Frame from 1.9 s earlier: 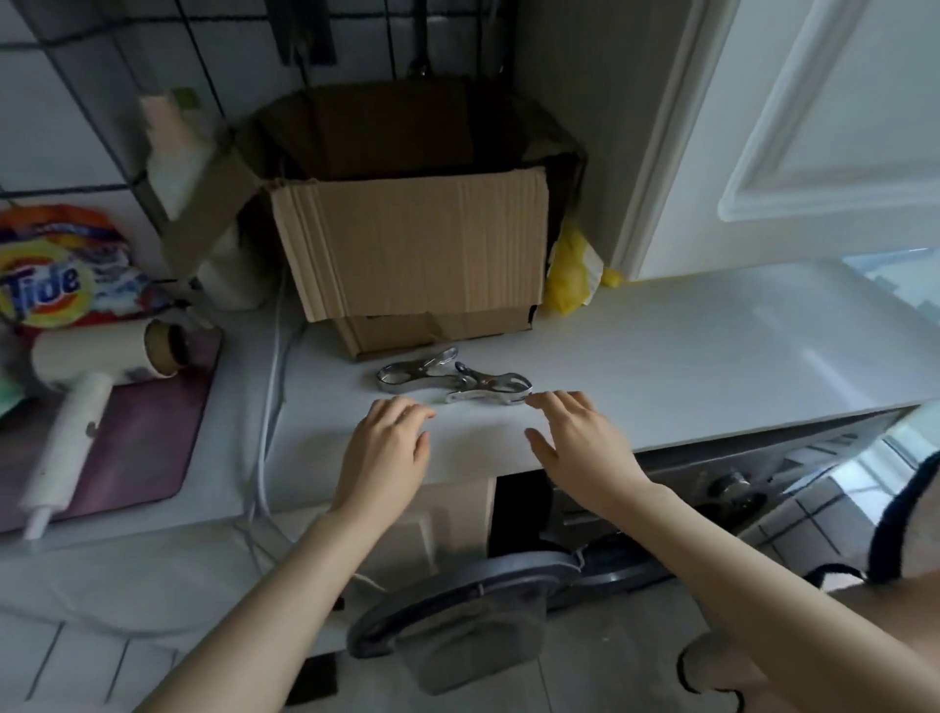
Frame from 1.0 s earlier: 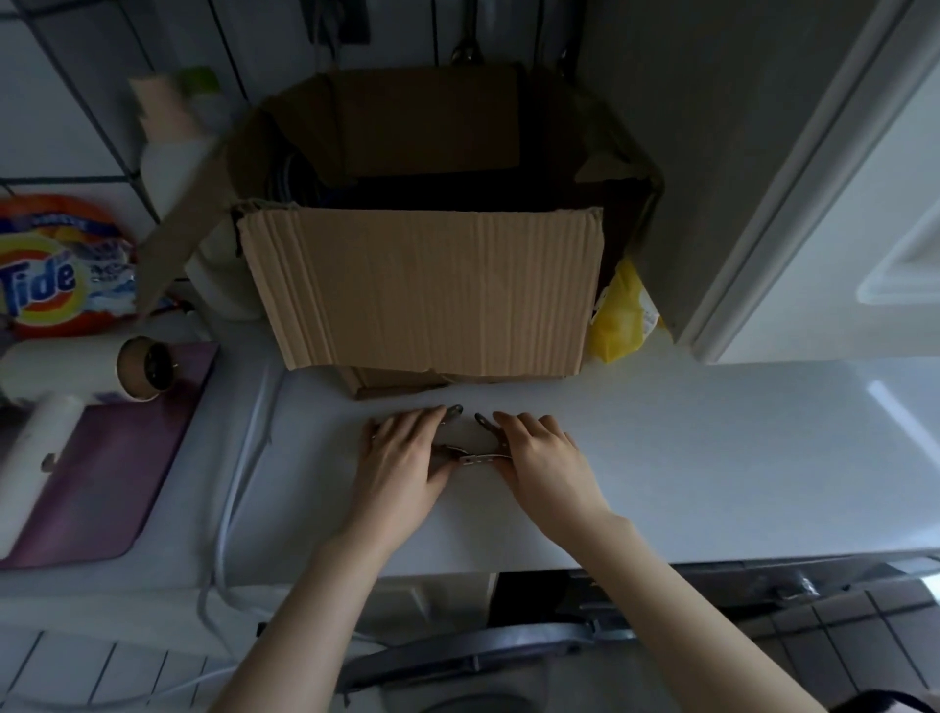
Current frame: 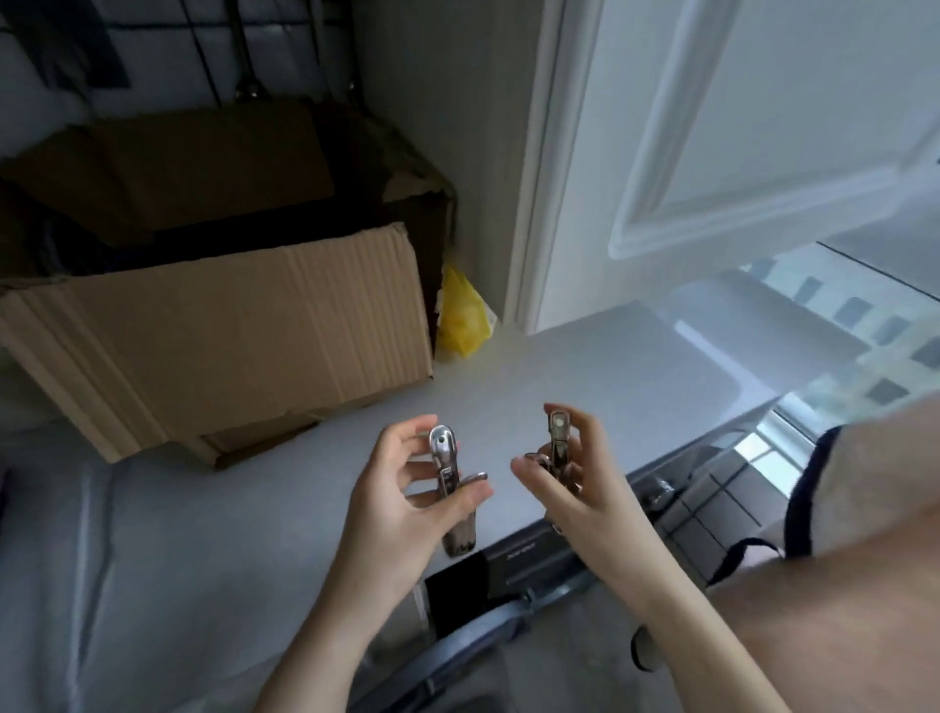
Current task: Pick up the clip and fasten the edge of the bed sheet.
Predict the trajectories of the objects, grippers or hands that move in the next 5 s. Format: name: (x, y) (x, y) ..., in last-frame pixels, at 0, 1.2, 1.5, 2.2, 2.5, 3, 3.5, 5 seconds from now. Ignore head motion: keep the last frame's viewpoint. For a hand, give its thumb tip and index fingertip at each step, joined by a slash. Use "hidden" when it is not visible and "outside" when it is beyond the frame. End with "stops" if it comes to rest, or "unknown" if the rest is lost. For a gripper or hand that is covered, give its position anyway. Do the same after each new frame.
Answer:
large stainless steel clip: (452, 491) outside outside hidden hidden hidden hidden hidden
left hand: (493, 500)/(446, 425) outside outside unknown

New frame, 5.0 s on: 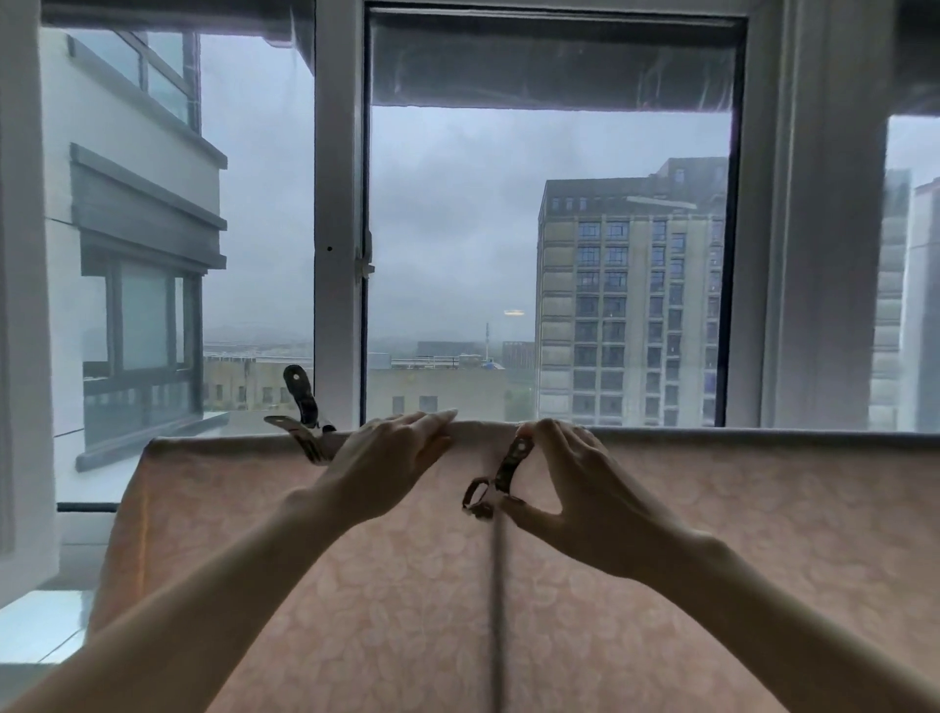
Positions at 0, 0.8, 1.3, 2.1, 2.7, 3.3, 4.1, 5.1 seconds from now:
large stainless steel clip: (496, 484) (668, 479) (809, 522) outside outside outside outside outside
left hand: (454, 438)/(457, 403) (596, 444)/(621, 418) (683, 451)/(714, 423) (840, 454)/(890, 419) (901, 447)/outside outside outside outside
right hand: (492, 501)/(516, 448) (642, 504)/(681, 432) (802, 553)/(822, 472) outside outside outside outside outside

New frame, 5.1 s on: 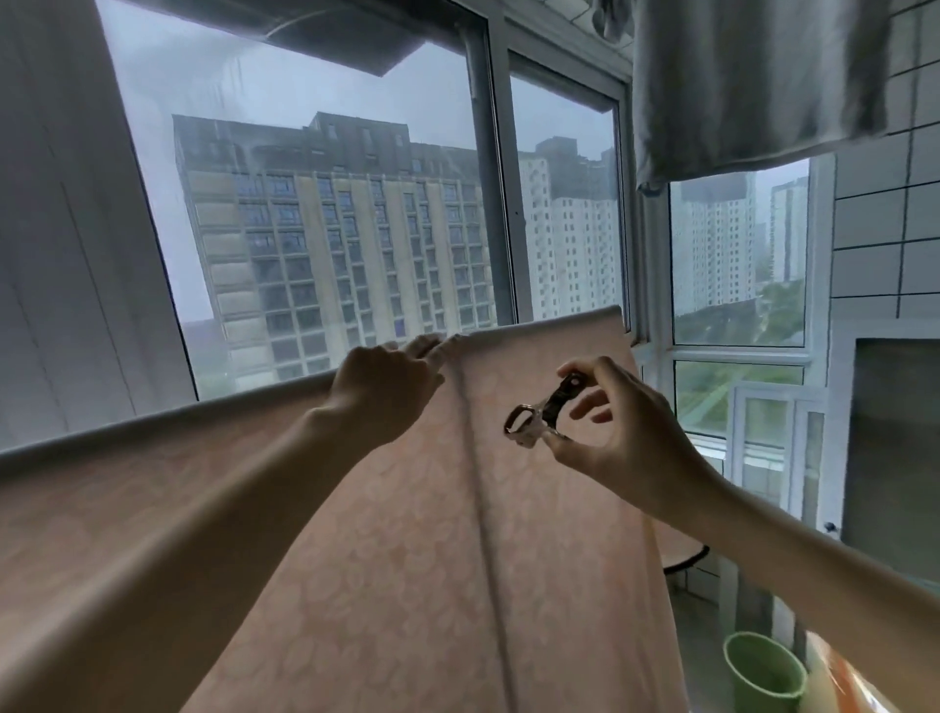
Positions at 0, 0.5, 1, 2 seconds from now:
large stainless steel clip: (540, 416) (577, 366) (575, 312) (553, 313)
left hand: (451, 367)/(465, 318) (509, 339)/(510, 314) (534, 326)/(519, 328) (534, 327)/(519, 323)
right hand: (538, 439)/(555, 373) (578, 389)/(584, 320) (580, 328)/(576, 275) (565, 319)/(548, 259)

